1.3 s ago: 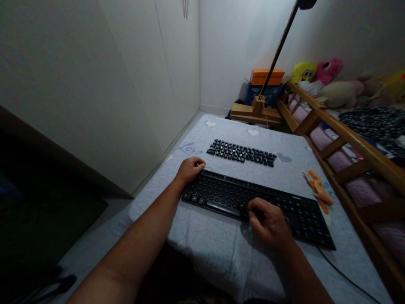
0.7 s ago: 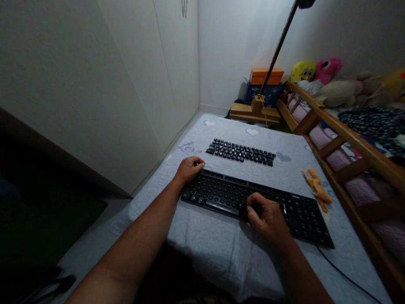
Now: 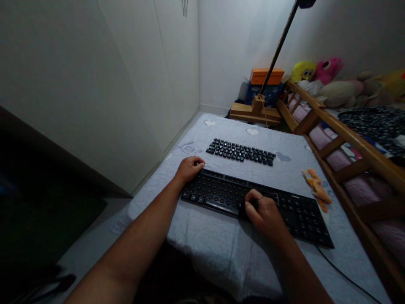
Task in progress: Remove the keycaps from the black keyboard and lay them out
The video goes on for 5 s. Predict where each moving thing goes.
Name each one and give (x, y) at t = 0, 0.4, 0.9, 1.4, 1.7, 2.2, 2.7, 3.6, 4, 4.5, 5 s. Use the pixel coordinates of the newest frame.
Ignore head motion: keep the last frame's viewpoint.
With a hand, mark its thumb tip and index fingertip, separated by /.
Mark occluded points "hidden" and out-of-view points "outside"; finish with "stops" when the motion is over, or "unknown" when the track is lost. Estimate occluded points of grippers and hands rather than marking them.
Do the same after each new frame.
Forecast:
wire keycap puller with black handle: (257, 203) (257, 207) (257, 208) (256, 206) (255, 203) (254, 196) (253, 194) (253, 190) (256, 192) (256, 194) (255, 197)
left hand: (204, 164)/(205, 165) (204, 164)/(205, 165) (204, 164)/(205, 165) (204, 164)/(205, 165) (204, 164)/(205, 165) (204, 164)/(205, 165) (204, 164)/(205, 165) (204, 164)/(205, 165) (204, 164)/(205, 166) (226, 187)/(227, 179) (235, 198)/(237, 194)
right hand: (247, 203)/(247, 207) (245, 207)/(246, 207) (244, 208)/(244, 208) (244, 206)/(243, 207) (244, 203)/(243, 204) (243, 201)/(242, 203) (243, 200)/(243, 203) (242, 197)/(242, 201) (244, 198)/(244, 201) (243, 194)/(242, 195) (241, 195)/(240, 197)

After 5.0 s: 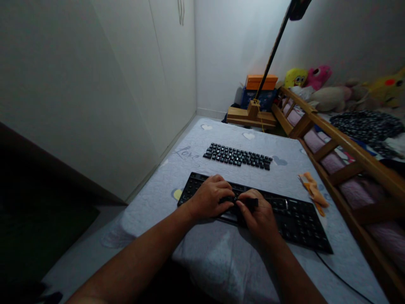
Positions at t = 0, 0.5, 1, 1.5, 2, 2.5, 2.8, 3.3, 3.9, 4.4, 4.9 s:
wire keycap puller with black handle: (253, 203) (258, 205) (260, 209) hidden hidden hidden hidden hidden hidden hidden (283, 172)
black keycap: (235, 201) (238, 202) (237, 199) (235, 196) (231, 193) (240, 175) (247, 166) stops
left hand: (233, 205)/(235, 200) (234, 203)/(235, 198) (234, 203)/(235, 197) (234, 202)/(235, 196) (232, 198)/(233, 192) (220, 181)/(221, 176) (202, 164)/(203, 164) (200, 167)/(201, 168) stops
right hand: (239, 201)/(238, 203) (248, 203)/(244, 206) (251, 203)/(245, 208) (244, 195)/(238, 199) (236, 196)/(233, 194) (242, 178)/(243, 177) (248, 168)/(249, 168) (245, 166)/(245, 165) (245, 165)/(245, 165) (245, 165)/(244, 165) (282, 164)/(269, 168)

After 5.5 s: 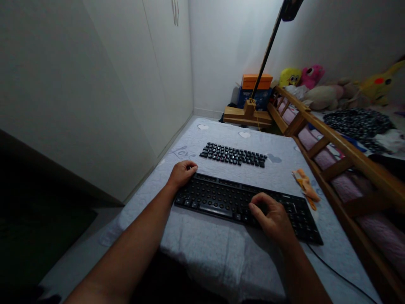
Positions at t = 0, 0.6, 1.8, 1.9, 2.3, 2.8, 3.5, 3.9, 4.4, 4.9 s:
wire keycap puller with black handle: (265, 209) (257, 214) (259, 210) (260, 210) (259, 210) (258, 209) (258, 211) (256, 211) (255, 206) (254, 196)
right hand: (251, 204)/(252, 208) (245, 209)/(247, 214) (250, 204)/(246, 204) (250, 204)/(245, 205) (249, 203)/(245, 207) (247, 204)/(248, 211) (246, 211)/(244, 207) (245, 213)/(243, 210) (244, 208)/(243, 208) (243, 202)/(243, 203)

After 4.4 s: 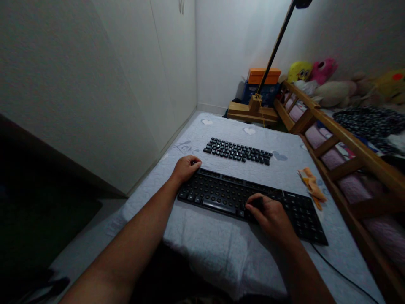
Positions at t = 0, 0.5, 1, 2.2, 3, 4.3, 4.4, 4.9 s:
wire keycap puller with black handle: (259, 203) (258, 193) (261, 192) (259, 197) (265, 197) hidden hidden hidden
black keycap: hidden hidden (246, 199) (243, 195) (245, 189) (249, 160) stops
left hand: (201, 163)/(201, 165) (201, 163)/(201, 165) (200, 162)/(201, 161) (241, 199)/(240, 194) (242, 193)/(242, 188) (200, 157)/(200, 159) stops
right hand: (248, 205)/(247, 205) (247, 199)/(247, 201) (248, 196)/(247, 197) (248, 195)/(247, 198) (256, 191)/(247, 188) (250, 162)/(249, 159) stops

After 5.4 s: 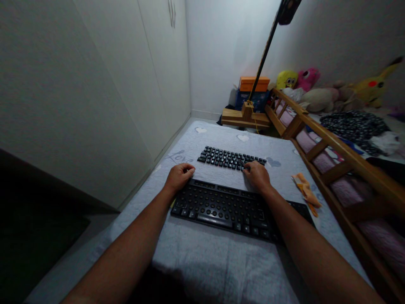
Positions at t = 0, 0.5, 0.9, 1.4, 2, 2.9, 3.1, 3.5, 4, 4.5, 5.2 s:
wire keycap puller with black handle: hidden (266, 157) (272, 205) (270, 227) (265, 230) (265, 222) (264, 219) (263, 221) (261, 216) (260, 211) (264, 203)
right hand: (245, 170)/(243, 168) (259, 159)/(253, 162) (272, 192)/(264, 199) (257, 220)/(255, 224) (254, 223)/(253, 229) (254, 216)/(255, 223) (253, 217)/(254, 220) (253, 224)/(251, 220) (250, 220)/(250, 218) (250, 217)/(250, 216) (251, 212)/(253, 209)

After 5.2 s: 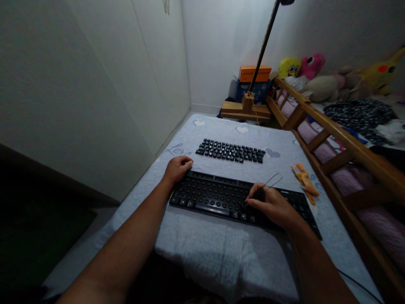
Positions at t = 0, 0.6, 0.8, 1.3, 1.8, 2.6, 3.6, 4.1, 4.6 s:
wire keycap puller with black handle: (260, 192) (270, 186) (265, 188) (258, 192) (257, 195) (259, 197) hidden hidden hidden
black keycap: (247, 203) (249, 188) (244, 189) (240, 191) (240, 192) (242, 189) (253, 164) (247, 162) (245, 162)
left hand: (193, 162)/(193, 164) (209, 168)/(210, 165) (234, 193)/(237, 184) (237, 197)/(239, 189) (237, 194)/(239, 189) (238, 192)/(240, 186) (191, 158)/(191, 157) (187, 159)/(187, 161) (188, 160)/(188, 162)
right hand: (247, 200)/(250, 198) (253, 187)/(258, 187) (250, 188)/(252, 188) (244, 192)/(244, 191) (244, 193)/(243, 193) (251, 197)/(244, 189) (254, 166)/(252, 163) (249, 163)/(246, 160) (249, 163)/(246, 160)

